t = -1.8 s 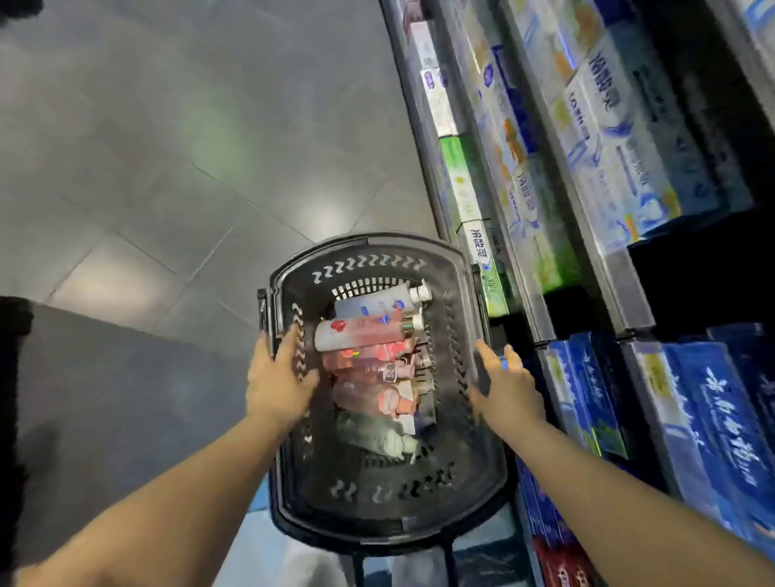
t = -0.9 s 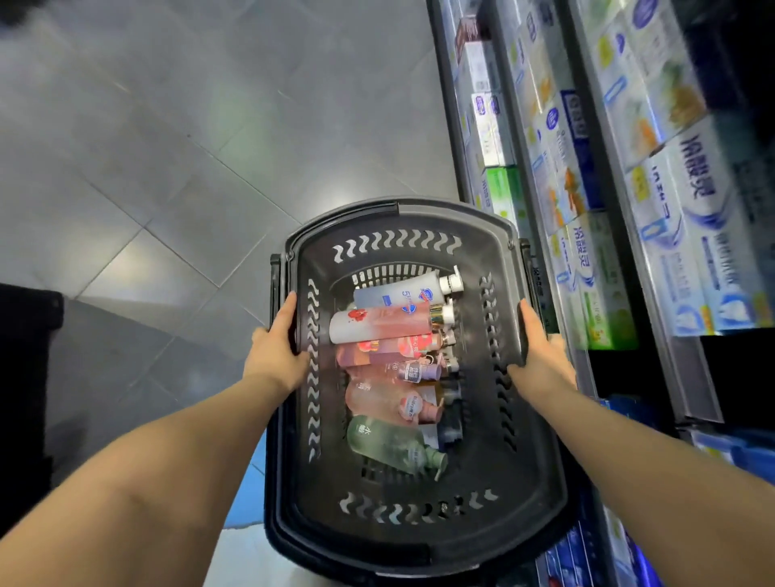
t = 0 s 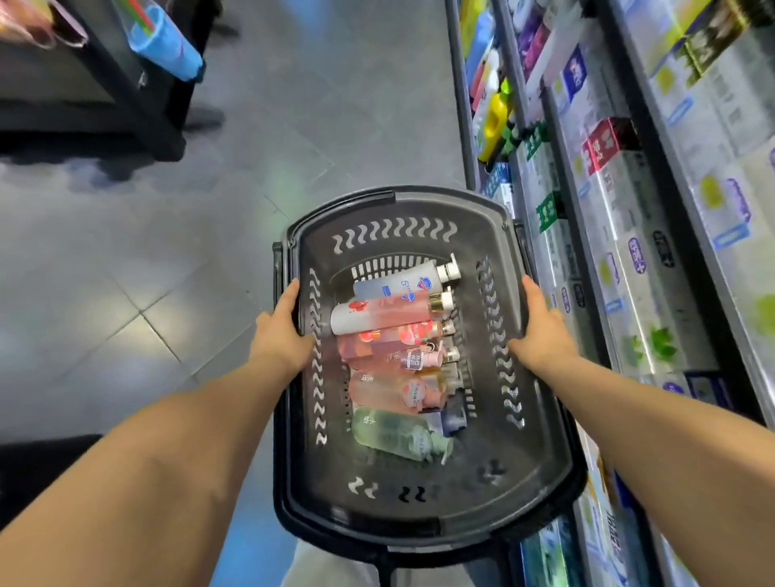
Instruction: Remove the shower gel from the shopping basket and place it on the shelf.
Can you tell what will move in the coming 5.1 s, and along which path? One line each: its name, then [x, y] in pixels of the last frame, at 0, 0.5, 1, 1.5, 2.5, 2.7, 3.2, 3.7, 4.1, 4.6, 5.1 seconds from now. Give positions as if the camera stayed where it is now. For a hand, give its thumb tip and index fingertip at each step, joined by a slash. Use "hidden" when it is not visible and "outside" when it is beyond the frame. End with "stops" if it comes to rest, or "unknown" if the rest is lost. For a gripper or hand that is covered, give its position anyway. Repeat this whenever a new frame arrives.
black shopping basket: [421, 375] [416, 258] [418, 223] stops
white Safeguard pump bottle: [402, 282] [402, 282] [402, 282] [402, 282] [402, 282] [402, 282] [402, 282] [410, 260] [408, 252] [414, 255] [455, 190]
pink Safeguard bottle with gold collar: [387, 312] [387, 312] [387, 312] [387, 312] [387, 312] [387, 312] [387, 312] [411, 209] [413, 233] [414, 233] [414, 99]
left hand: [314, 326]/[293, 274] [344, 206]/[327, 167] [364, 192]/[349, 159] [375, 194]/[364, 165] [369, 114]/[390, 110] [366, 118]/[389, 118] [406, 168]/[417, 170] [411, 192]/[416, 191] [415, 209]/[417, 199] [415, 201]/[418, 186] [418, 66]/[429, 42]
right hand: [511, 338]/[527, 274] [489, 224]/[502, 175] [479, 194]/[484, 156] [485, 209]/[492, 174] [391, 160]/[418, 161] [377, 159]/[400, 163] [405, 192]/[416, 200] [408, 200]/[415, 219] [411, 231]/[416, 237] [406, 221]/[419, 243] [402, 92]/[421, 100]

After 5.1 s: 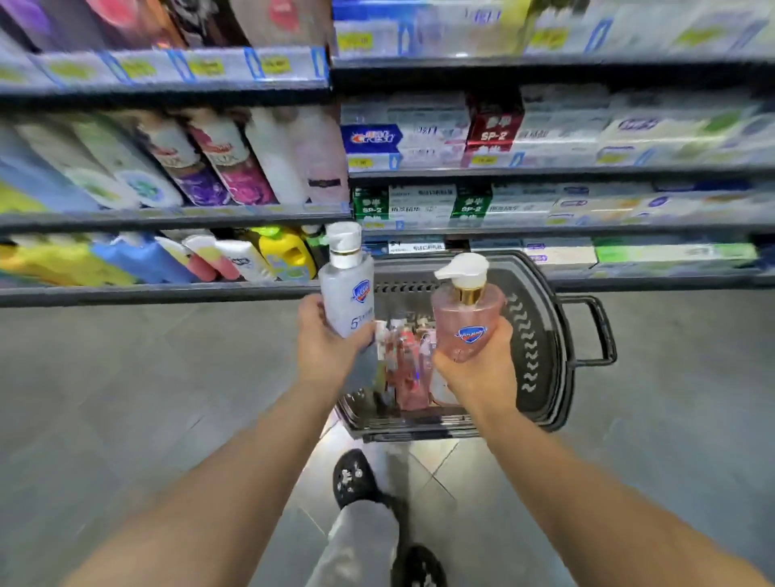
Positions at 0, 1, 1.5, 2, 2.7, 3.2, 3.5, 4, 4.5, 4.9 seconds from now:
white Safeguard pump bottle: [349, 309] hidden hidden hidden hidden outside outside hidden hidden outside
pink Safeguard bottle with gold collar: [465, 333] hidden hidden hidden outside outside outside outside stops

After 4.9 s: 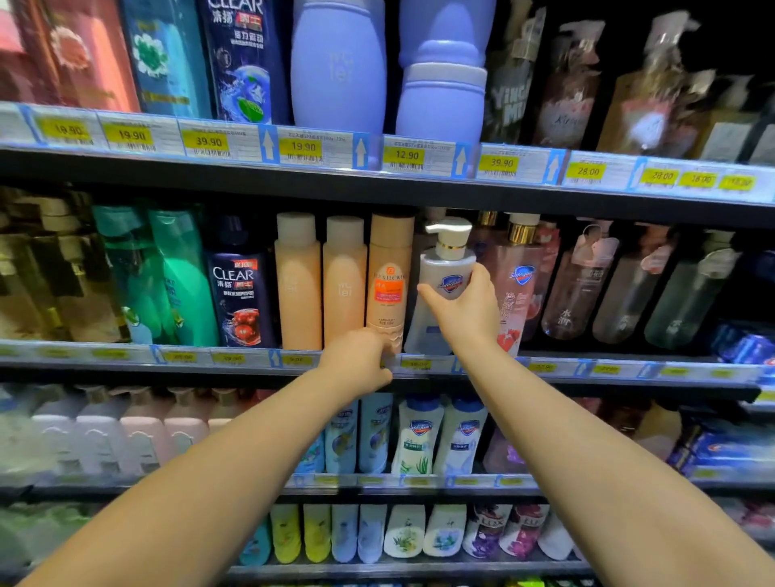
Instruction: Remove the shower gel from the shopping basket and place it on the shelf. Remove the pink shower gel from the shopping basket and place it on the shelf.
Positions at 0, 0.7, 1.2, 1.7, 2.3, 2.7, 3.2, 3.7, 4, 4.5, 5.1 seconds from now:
left hand: [390, 366]/[392, 350] [393, 366]/[393, 351] [537, 419]/[534, 380] outside outside outside outside outside outside outside outside
right hand: [420, 282]/[457, 271] [426, 324]/[462, 293] [613, 425]/[627, 405] outside outside outside outside outside outside outside outside

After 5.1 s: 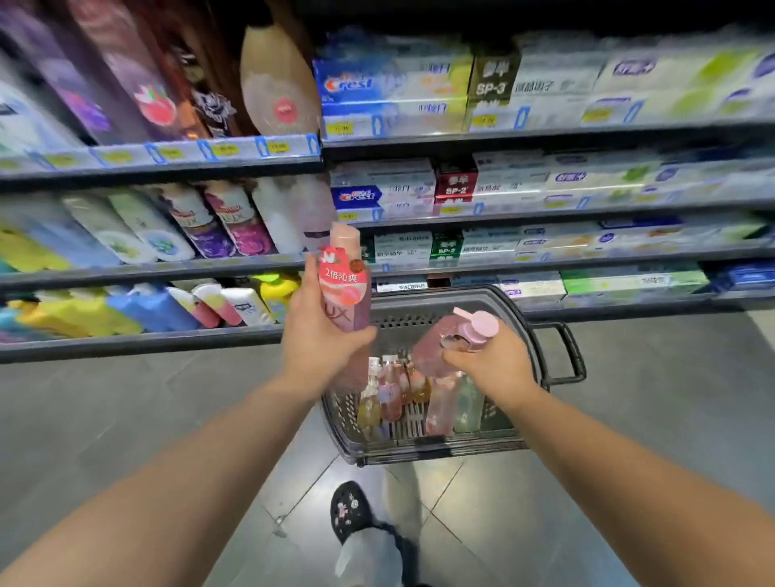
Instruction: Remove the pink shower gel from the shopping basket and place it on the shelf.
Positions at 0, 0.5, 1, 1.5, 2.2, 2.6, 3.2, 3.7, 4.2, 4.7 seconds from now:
pink LUX bottle with red tag: [345, 309] outside outside outside outside outside outside outside outside outside
pink bottle with lilac pump: [448, 343] [238, 171] outside outside outside outside outside stops
left hand: [378, 330]/[314, 254] outside outside outside outside outside outside outside outside outside
right hand: [444, 351]/[459, 331] [137, 151]/[205, 67] outside outside outside outside outside outside outside outside

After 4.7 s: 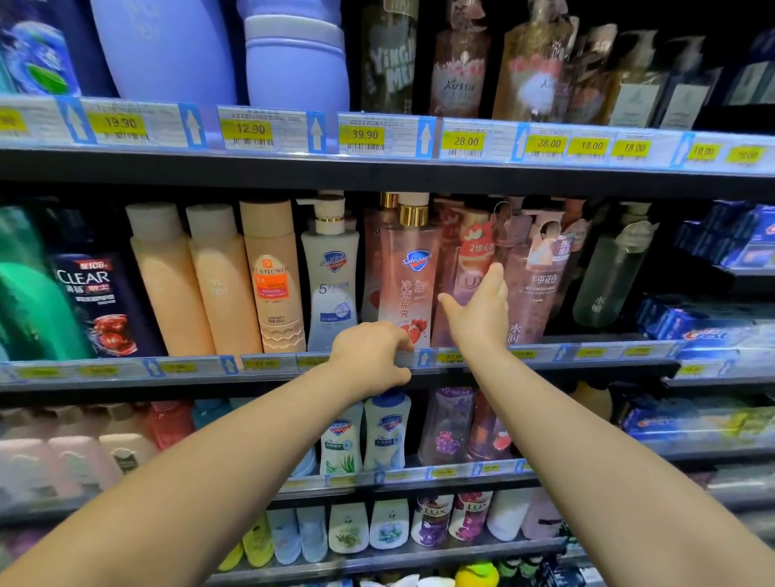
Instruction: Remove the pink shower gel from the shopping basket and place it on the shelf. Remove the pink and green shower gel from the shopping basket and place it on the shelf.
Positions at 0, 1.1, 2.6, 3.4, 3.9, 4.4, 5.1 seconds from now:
left hand: [409, 366]/[412, 342] outside/[733, 532] outside outside outside outside outside
right hand: [445, 292]/[496, 261] outside outside outside outside outside outside

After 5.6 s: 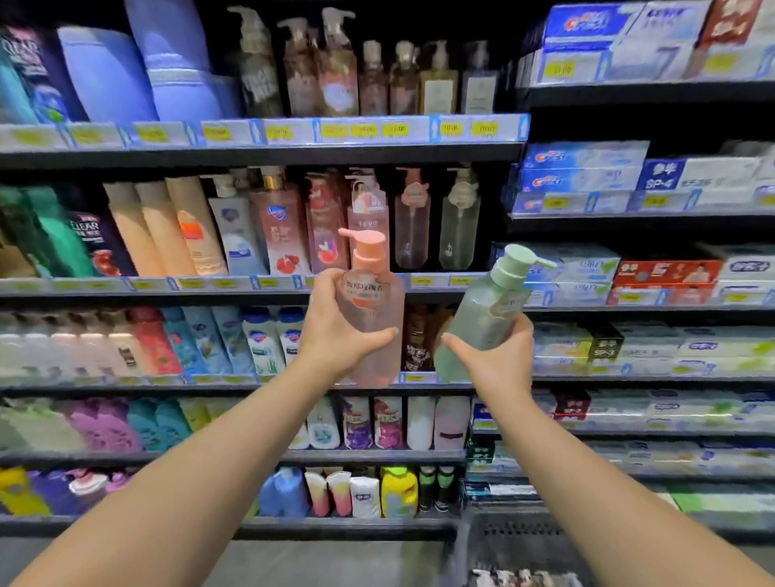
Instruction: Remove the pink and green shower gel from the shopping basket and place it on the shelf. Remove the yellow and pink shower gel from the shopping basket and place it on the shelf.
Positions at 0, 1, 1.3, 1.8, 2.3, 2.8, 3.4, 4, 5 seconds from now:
pale pink bottle with coral pump: [371, 311] [415, 241] [415, 245] [395, 246] [393, 266] [427, 224] [418, 227] [417, 228] hidden
green pump bottle: [484, 315] [467, 225] [471, 226] [451, 215] [451, 215] [451, 215] [451, 215] [451, 215] hidden
left hand: [396, 329]/[352, 275] [431, 257]/[405, 218] [431, 258]/[403, 221] [416, 245]/[377, 223] [405, 264]/[382, 241] [374, 302]/[377, 266] [377, 304]/[375, 266] [398, 355]/[396, 304] outside
right hand: [443, 335]/[495, 313] [446, 239]/[486, 224] [451, 238]/[491, 232] [423, 267]/[430, 250] [384, 305]/[426, 270] [405, 253]/[447, 233] [398, 252]/[437, 241] [429, 330]/[464, 296] outside

